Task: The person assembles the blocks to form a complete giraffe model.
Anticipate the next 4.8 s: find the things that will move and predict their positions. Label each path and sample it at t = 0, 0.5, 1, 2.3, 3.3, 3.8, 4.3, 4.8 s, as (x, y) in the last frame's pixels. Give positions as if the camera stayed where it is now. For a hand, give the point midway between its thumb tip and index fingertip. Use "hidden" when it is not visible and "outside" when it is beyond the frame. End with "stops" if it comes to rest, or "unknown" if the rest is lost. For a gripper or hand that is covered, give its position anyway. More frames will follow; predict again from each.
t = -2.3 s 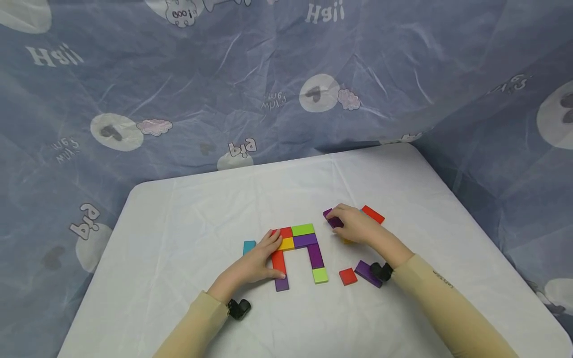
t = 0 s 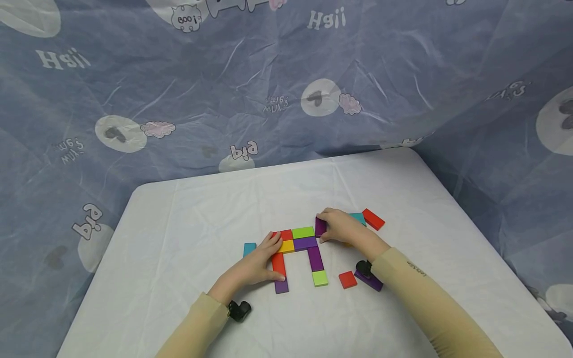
yellow rectangular block: (351, 242) (351, 242) (351, 242) (351, 242) (337, 221) (325, 206) (323, 206) (320, 206)
right hand: (324, 228) (323, 228) (323, 228) (345, 224) (345, 224) (334, 202) (330, 204) (326, 204)

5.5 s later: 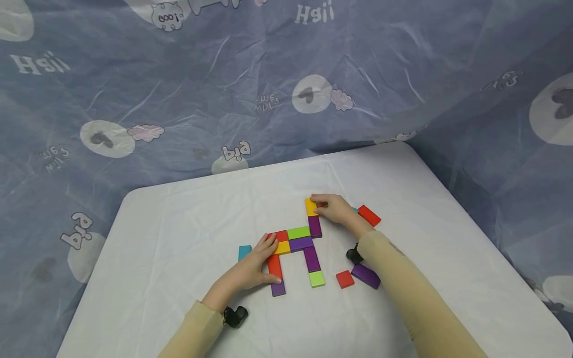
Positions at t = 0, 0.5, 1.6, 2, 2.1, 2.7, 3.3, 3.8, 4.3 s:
violet rectangular block: (366, 276) (366, 276) (366, 276) (366, 276) (366, 276) (361, 279) (334, 221) (322, 192) (320, 195)
right hand: (319, 203) (317, 209) (320, 211) (345, 212) (349, 226) (364, 285) (338, 222) (330, 192) (328, 194)

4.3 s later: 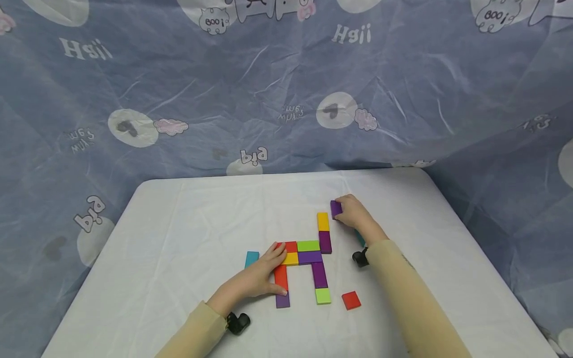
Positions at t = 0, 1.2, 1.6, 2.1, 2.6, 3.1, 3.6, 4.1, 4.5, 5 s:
violet rectangular block: (336, 209) (323, 203) stops
right hand: (343, 209) (330, 207) (330, 207) (330, 209) (330, 208) (328, 215) (327, 264) (326, 268) unknown

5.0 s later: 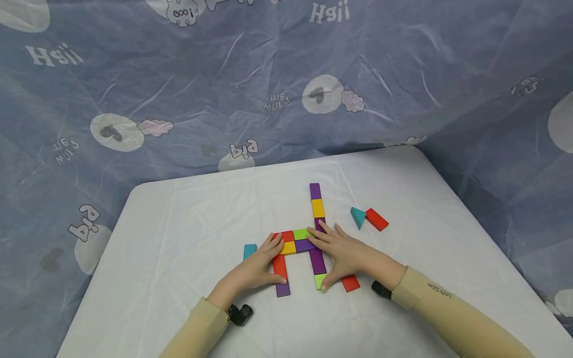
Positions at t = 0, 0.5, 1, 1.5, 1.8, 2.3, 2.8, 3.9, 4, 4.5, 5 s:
red rectangular block: (377, 220) (377, 220) (377, 220) (377, 220) (377, 220) (377, 220) (377, 220) (365, 196) (355, 191) (338, 194) (331, 182)

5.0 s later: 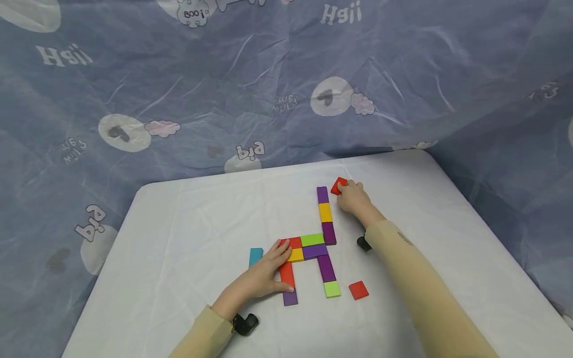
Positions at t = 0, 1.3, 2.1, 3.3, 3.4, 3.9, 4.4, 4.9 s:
red rectangular block: (339, 186) (319, 180) stops
red square block: (358, 290) (358, 290) (358, 290) (358, 290) (358, 290) (356, 290) (343, 224) (337, 190)
right hand: (346, 190) (327, 185) (329, 181) (353, 296) (355, 298) (358, 297) (344, 227) (341, 190)

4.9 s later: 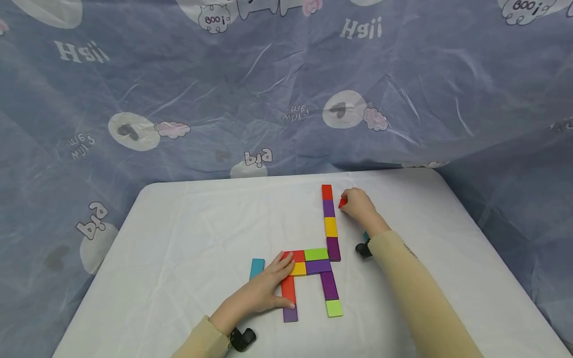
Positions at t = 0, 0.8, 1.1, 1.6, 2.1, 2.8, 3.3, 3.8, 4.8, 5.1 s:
red square block: (344, 202) (342, 204) (343, 199) (342, 189) (341, 187) (337, 184) (335, 182) (332, 181) (326, 181) (326, 182)
right hand: (349, 203) (351, 207) (352, 199) (351, 191) (351, 189) (345, 187) (345, 184) (341, 183) (335, 185) (335, 185)

